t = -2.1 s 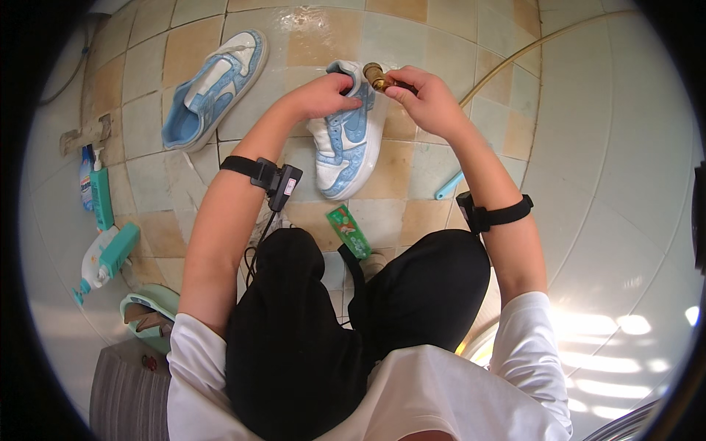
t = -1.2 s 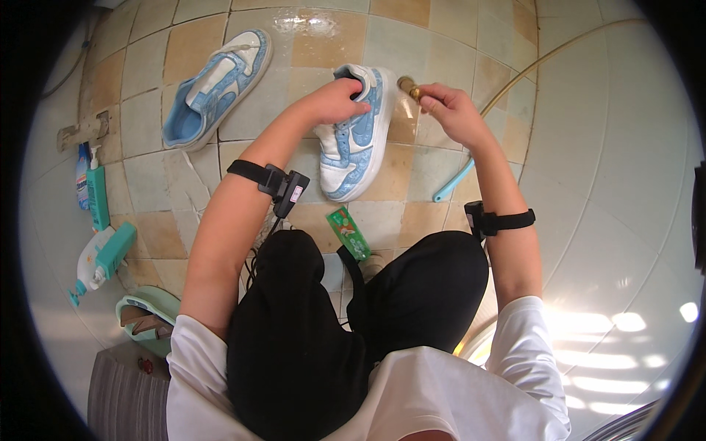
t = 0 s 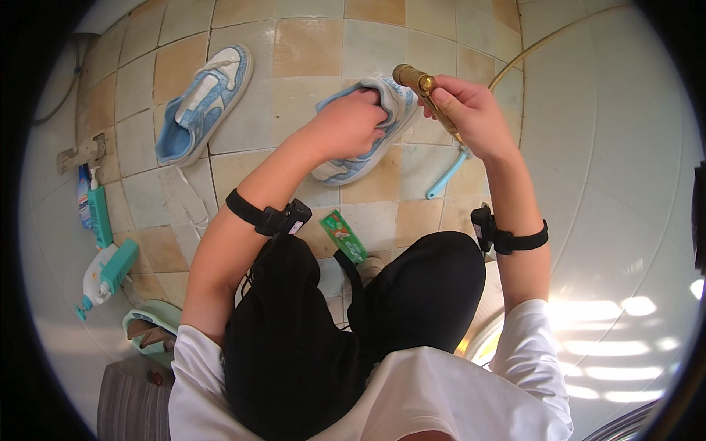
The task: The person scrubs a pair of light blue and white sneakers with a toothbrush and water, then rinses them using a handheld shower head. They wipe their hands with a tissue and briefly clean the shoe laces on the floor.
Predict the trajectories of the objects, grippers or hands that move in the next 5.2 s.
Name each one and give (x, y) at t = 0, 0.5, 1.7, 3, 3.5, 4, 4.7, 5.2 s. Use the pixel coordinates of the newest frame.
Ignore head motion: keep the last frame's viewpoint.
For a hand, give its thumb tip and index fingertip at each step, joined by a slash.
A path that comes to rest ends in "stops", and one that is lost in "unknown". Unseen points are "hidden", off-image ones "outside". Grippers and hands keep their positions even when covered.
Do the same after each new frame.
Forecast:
light blue and white sneaker: (366, 138) hidden (340, 105) (357, 100) (346, 113) (344, 104) (350, 95) (352, 94)
brass handheld sprayer with hose: (425, 88) (411, 80) (386, 138) (402, 106) (397, 123) (410, 112) (380, 128) (382, 118)
right hand: (429, 92)/(416, 89) (416, 80)/(404, 81) (393, 153)/(392, 132) (406, 119)/(408, 102) (400, 134)/(399, 117) (413, 125)/(413, 109) (387, 140)/(386, 123) (386, 130)/(386, 115)

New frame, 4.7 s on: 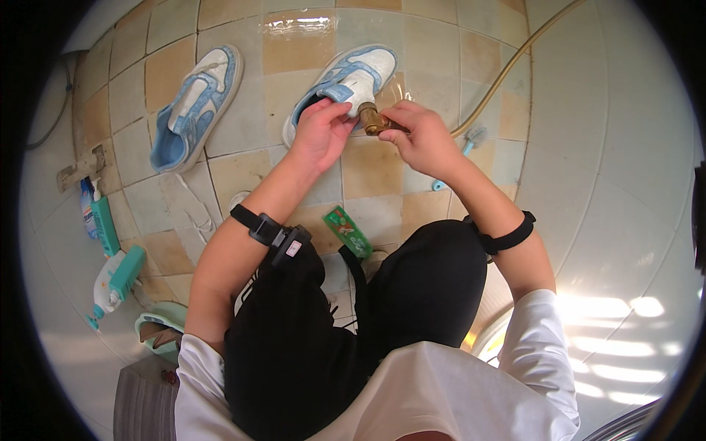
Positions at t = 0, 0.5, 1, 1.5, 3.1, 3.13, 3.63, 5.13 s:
light blue and white sneaker: (344, 88) (346, 86) (340, 89) (337, 88) (343, 88) (343, 85) (341, 89) (306, 80)
brass handheld sprayer with hose: (377, 121) (378, 111) (375, 100) (357, 96) (394, 102) (396, 94) (399, 108) (407, 98)
left hand: (346, 102)/(354, 87) (336, 90)/(346, 84) (347, 107)/(352, 88) (347, 110)/(353, 96) (351, 106)/(351, 106) (351, 110)/(350, 105) (325, 140)/(331, 128) (302, 104)/(304, 84)
right hand: (385, 134)/(383, 116) (383, 124)/(382, 108) (385, 109)/(381, 100) (368, 103)/(362, 96) (407, 106)/(405, 93) (409, 102)/(408, 91) (405, 121)/(405, 106) (406, 112)/(411, 97)

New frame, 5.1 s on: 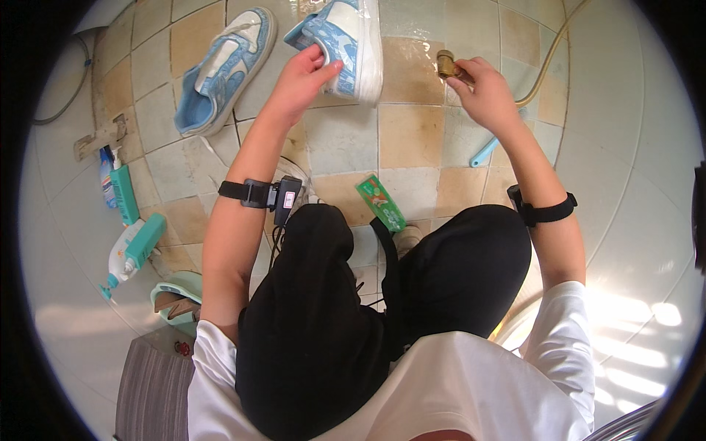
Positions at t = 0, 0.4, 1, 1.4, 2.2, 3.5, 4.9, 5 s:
light blue and white sneaker: (344, 44) (319, 48) (334, 67) (309, 56) (326, 38) stops
brass handheld sprayer with hose: (450, 67) (466, 83) (458, 83) (455, 86) hidden (467, 85) stops
white toilet paper roll: hidden hidden hidden hidden hidden (515, 367) (511, 302) (545, 260)
crumpled white tissue: hidden hidden hidden hidden hidden hidden (655, 284) (671, 295)
left hand: (341, 66)/(343, 48) (276, 69)/(294, 44) (312, 80)/(322, 56) (292, 84)/(305, 70) unknown
right hand: (449, 81)/(453, 67) (467, 94)/(471, 79) (465, 94)/(466, 77) (462, 94)/(461, 76) unknown

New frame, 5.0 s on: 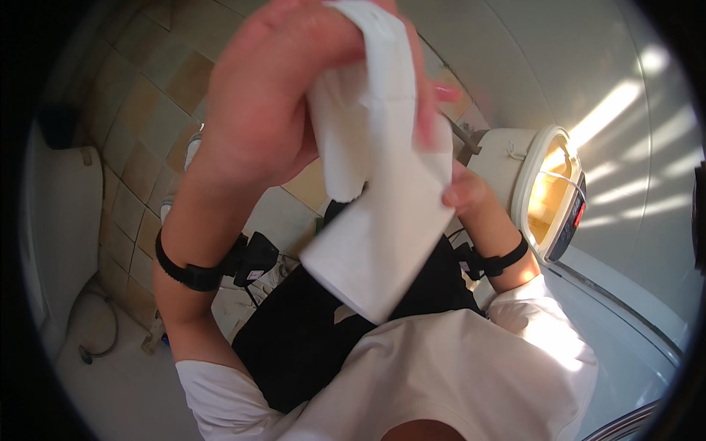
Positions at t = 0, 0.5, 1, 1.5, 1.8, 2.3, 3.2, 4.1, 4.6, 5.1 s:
white toilet paper roll: (425, 165) (409, 173) (572, 159) (580, 231) (576, 231) hidden hidden hidden hidden hidden
crumpled white tissue: (359, 94) (303, 120) (288, 129) (272, 110) (250, 101) (342, 110) (312, 184) (178, 144) (214, 312) (214, 312)
left hand: (370, 29)/(428, 33) (389, 216)/(384, 142) (313, 103)/(288, 106) (283, 71)/(282, 73) (262, 68)/(262, 64) (347, 63)/(380, 61) (295, 207)/(301, 171) (90, 258)/(90, 232) (141, 294)/(143, 269) (138, 305)/(137, 280)
right hand: (449, 198)/(380, 150) (423, 164)/(379, 121) (598, 182)/(602, 135) (588, 230)/(597, 225) (604, 184)/(634, 191) unknown

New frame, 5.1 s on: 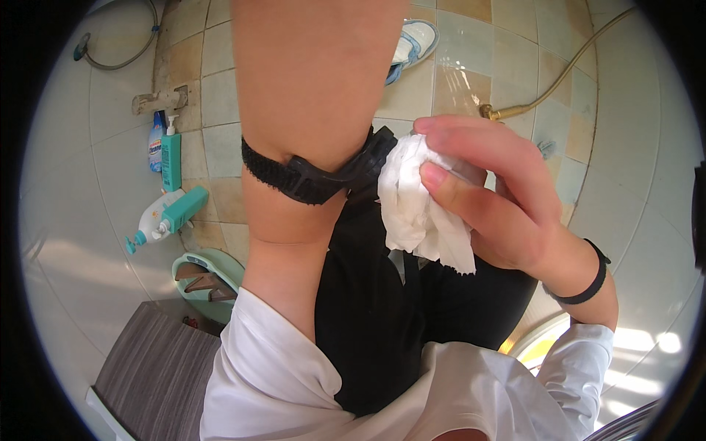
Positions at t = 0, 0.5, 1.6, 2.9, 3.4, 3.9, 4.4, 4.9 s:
crumpled white tissue: (425, 204) (538, 118) (375, 250) (361, 215) (365, 171) (374, 183) (603, 197) (601, 185)
left hand: (286, 41)/(331, 25) (204, 68)/(262, 28) unknown
right hand: (432, 188)/(438, 168) (555, 136)/(549, 84) (363, 247)/(356, 217) (344, 220)/(327, 188) (371, 172)/(370, 121) (429, 184)/(400, 148) (591, 173)/(595, 151) (601, 206)/(598, 171)

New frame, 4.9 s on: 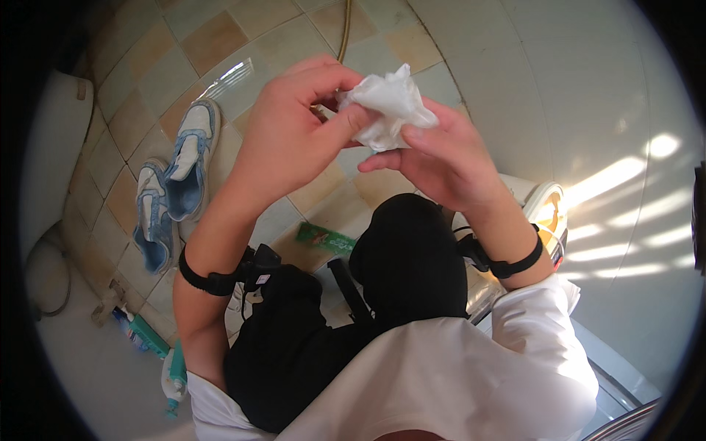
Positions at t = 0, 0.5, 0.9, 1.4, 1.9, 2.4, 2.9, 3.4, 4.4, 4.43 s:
light blue and white sneaker: (192, 160) (192, 160) (192, 160) (192, 160) (192, 160) (192, 160) (192, 160) (192, 160) (183, 203) (183, 203)
crumpled white tissue: (388, 108) (398, 280) (448, 259) (555, 215) (610, 267) (573, 214) hidden hidden hidden hidden
left hand: (368, 116)/(376, 93) (306, 187)/(339, 117) (278, 144)/(311, 98) (171, 109)/(206, 80) (207, 41)/(246, 30) (194, 44)/(241, 27) (113, 108)/(148, 80) (161, 160)/(161, 152) (213, 215)/(192, 203) (213, 217)/(193, 205)
right hand: (396, 136)/(369, 98) (408, 242)/(400, 236) (396, 227)/(388, 213) (557, 229)/(573, 212) (610, 276)/(616, 272) (590, 235)/(589, 229) (556, 267)/(560, 269) (553, 150)/(561, 137) (343, 239)/(347, 228) (345, 239)/(347, 228)

